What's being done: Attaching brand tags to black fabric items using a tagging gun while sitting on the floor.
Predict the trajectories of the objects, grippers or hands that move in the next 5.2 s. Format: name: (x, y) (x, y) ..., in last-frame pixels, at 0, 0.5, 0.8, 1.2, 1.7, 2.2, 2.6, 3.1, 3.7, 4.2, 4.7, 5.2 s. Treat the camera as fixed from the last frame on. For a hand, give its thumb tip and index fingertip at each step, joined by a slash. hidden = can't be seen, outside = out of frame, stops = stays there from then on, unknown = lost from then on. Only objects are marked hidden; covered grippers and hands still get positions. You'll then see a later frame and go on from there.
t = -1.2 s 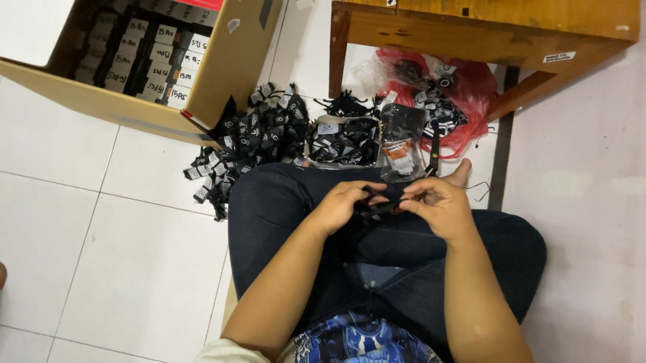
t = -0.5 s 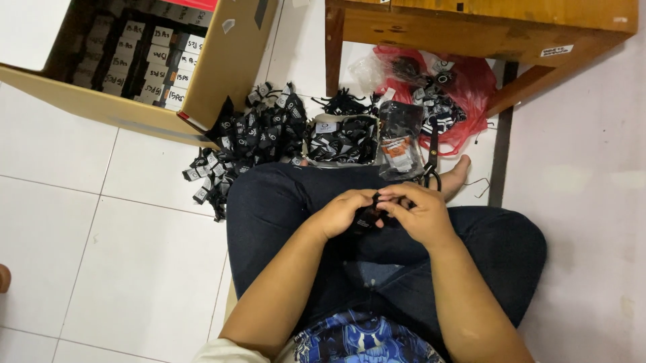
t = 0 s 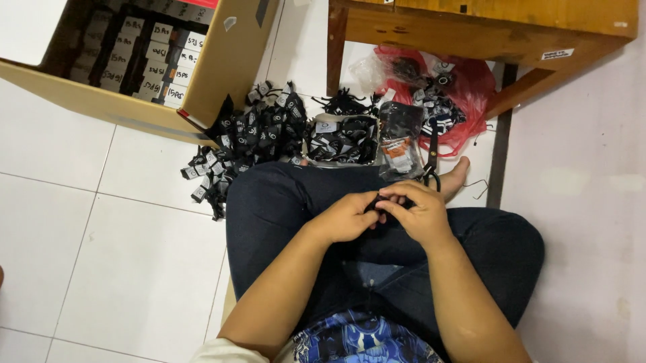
black tag packet with orange logo: (378, 207) (378, 202) (378, 200) (377, 200) (381, 200) (384, 200) (384, 199) stops
left hand: (374, 215)/(386, 214) (374, 210)/(383, 199) (374, 210)/(382, 195) (376, 206)/(381, 201) (377, 209)/(385, 182) (377, 214)/(384, 165) (379, 213)/(391, 184) (378, 196)/(382, 187) (373, 194)/(377, 181) (373, 193)/(379, 181) (369, 191)/(376, 179) (367, 194)/(374, 186)
right hand: (378, 203)/(381, 192) (382, 199)/(383, 192) (382, 198)/(381, 191) (380, 200)/(379, 192) (383, 201)/(384, 196) (384, 211)/(386, 197) (391, 202)/(392, 195) (393, 191)/(398, 187) (392, 191)/(393, 174) (390, 196)/(392, 182) stops

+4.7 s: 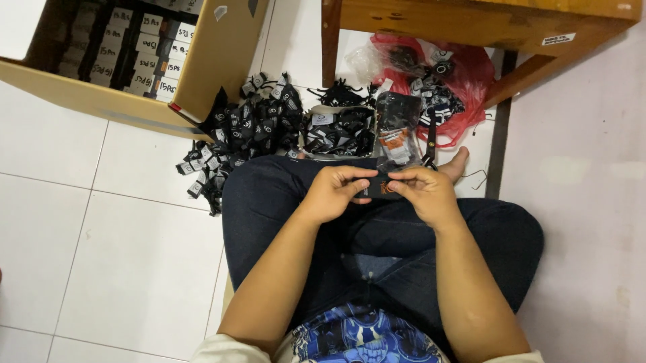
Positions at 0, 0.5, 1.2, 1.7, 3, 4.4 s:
left hand: (366, 184)/(373, 173) (364, 188)/(371, 179) (372, 190)/(374, 176) (370, 186)/(370, 172) (374, 190)/(370, 173) (377, 194)/(379, 170)
right hand: (389, 186)/(392, 174) (388, 187)/(390, 178) (384, 188)/(388, 175) (378, 199)/(381, 185) (389, 176)/(392, 171) (386, 184)/(394, 160)

